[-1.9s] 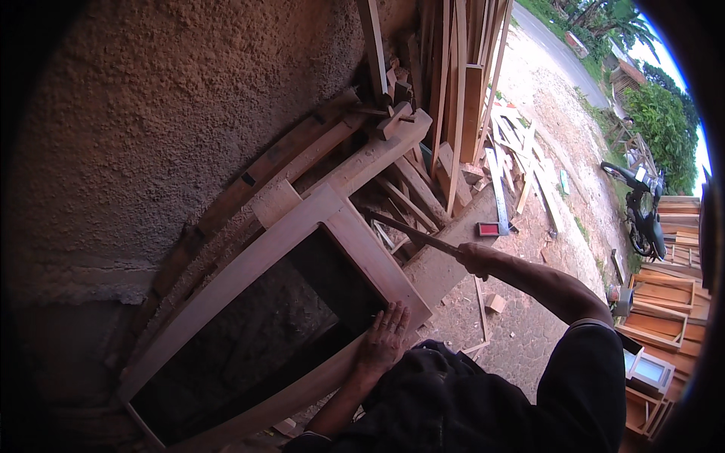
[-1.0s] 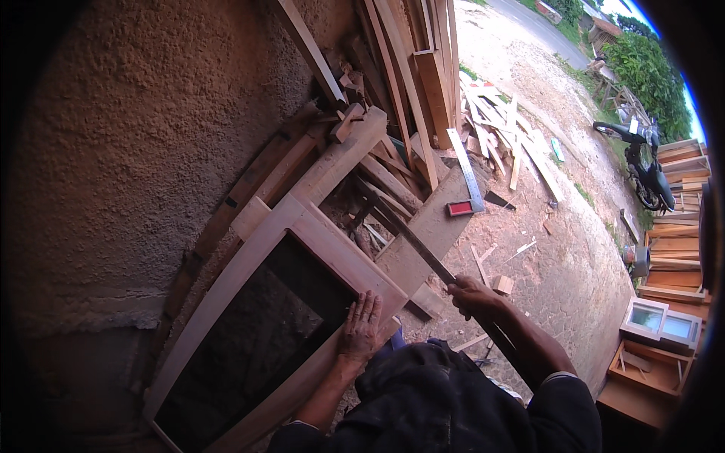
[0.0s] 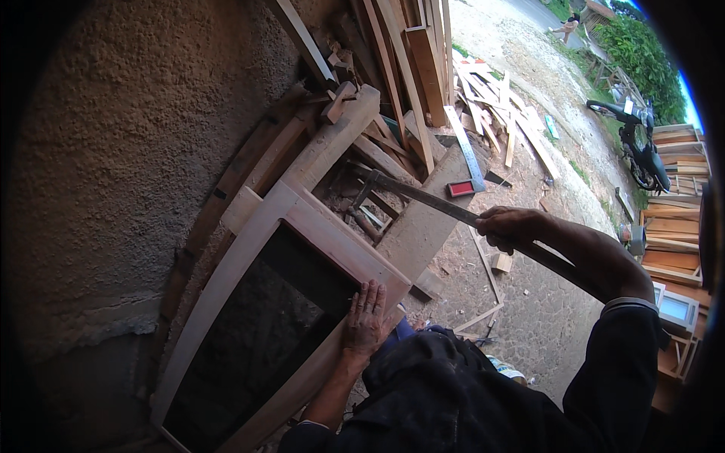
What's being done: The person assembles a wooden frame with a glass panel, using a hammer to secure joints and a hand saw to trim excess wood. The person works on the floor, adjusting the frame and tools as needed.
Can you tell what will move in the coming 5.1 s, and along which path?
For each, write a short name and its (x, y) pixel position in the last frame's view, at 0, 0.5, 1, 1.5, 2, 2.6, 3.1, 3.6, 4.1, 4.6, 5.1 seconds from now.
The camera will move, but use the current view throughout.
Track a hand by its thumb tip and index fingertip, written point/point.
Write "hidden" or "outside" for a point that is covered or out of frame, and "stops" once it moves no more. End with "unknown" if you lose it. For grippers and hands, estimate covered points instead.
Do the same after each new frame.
long metal bar clamp: (453, 211) (479, 238) (476, 270) (442, 334) (414, 343) (361, 333) (356, 322) (359, 328) (355, 326) (351, 320) (357, 324)
left hand: (391, 318)/(381, 285) (393, 319)/(383, 286) (420, 269)/(412, 251) (401, 294)/(421, 281) (410, 334)/(417, 326) (373, 332)/(380, 325) (368, 323)/(378, 317) (368, 328)/(378, 322) (358, 321)/(374, 327) (360, 322)/(370, 317) (360, 323)/(377, 340)
right hand: (476, 226)/(483, 237) (539, 284)/(545, 298) (533, 364)/(533, 354) (484, 394)/(493, 386) (468, 387)/(475, 380) (425, 377)/(435, 367) (404, 365)/(415, 359) (397, 367)/(407, 360) (398, 370)/(406, 362) (444, 332)/(440, 322) (447, 327)/(445, 317)

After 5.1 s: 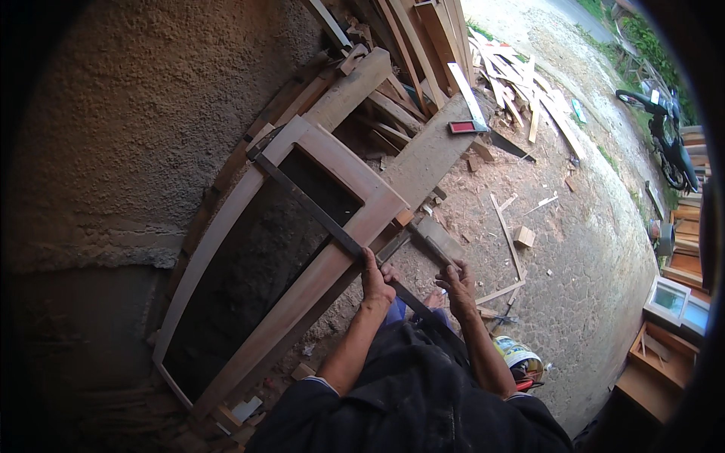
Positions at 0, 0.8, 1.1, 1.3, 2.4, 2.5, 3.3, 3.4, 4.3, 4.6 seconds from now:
long metal bar clamp: (358, 251) (354, 250) (353, 251) (354, 251) (373, 263) (375, 264) (371, 265) (371, 265) (355, 252) (364, 257)
left hand: (360, 247)/(377, 272) (354, 247)/(374, 271) (355, 248)/(376, 273) (355, 248)/(376, 271) (434, 228)/(413, 219) (430, 227)/(411, 221) (428, 224)/(411, 225) (427, 225)/(410, 225) (297, 126)/(295, 131) (302, 117)/(298, 130)
right hand: (450, 266)/(451, 259) (457, 259)/(444, 266) (454, 261)/(442, 270) (455, 261)/(445, 267) (444, 260)/(446, 266) (444, 261)/(446, 266) (422, 258)/(434, 253) (423, 256)/(432, 257) (423, 257)/(439, 257) (425, 256)/(436, 250)

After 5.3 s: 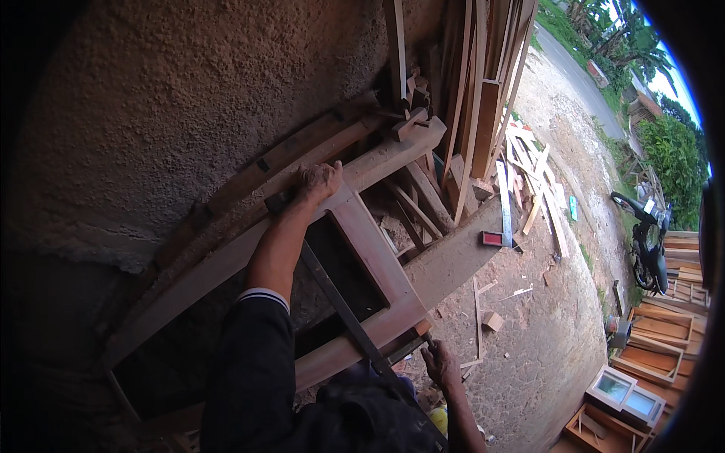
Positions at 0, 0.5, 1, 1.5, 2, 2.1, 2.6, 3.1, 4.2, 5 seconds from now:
right hand: (423, 351)/(432, 344) (423, 352)/(433, 345) (423, 350)/(435, 341) (421, 359)/(426, 352) (423, 361)/(422, 356) (423, 354)/(426, 347) (422, 354)/(426, 346) (421, 358)/(424, 352) (427, 355)/(431, 351) (426, 361)/(430, 363)

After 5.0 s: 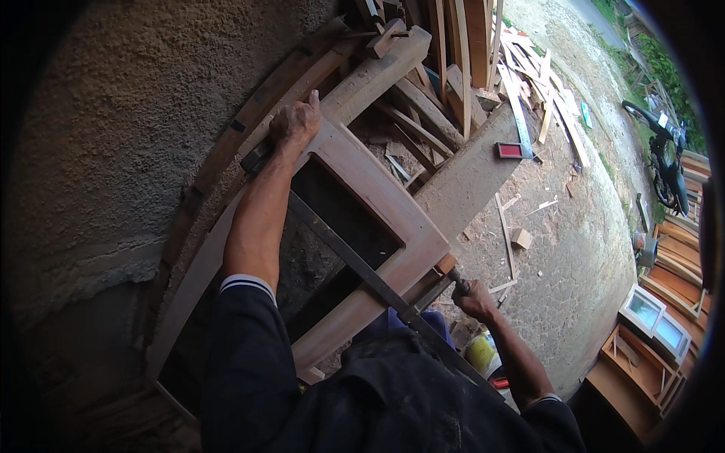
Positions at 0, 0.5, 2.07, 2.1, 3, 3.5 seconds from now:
left hand: (315, 92)/(298, 116) (315, 93)/(301, 116) (322, 128)/(300, 103) (327, 136)/(306, 108) (383, 209)/(370, 170) (409, 227)/(403, 192)
right hand: (457, 297)/(462, 299) (459, 290)/(459, 287) (477, 337)/(496, 321) (477, 340)/(495, 325) (430, 402)/(433, 395) (395, 397)/(397, 392)

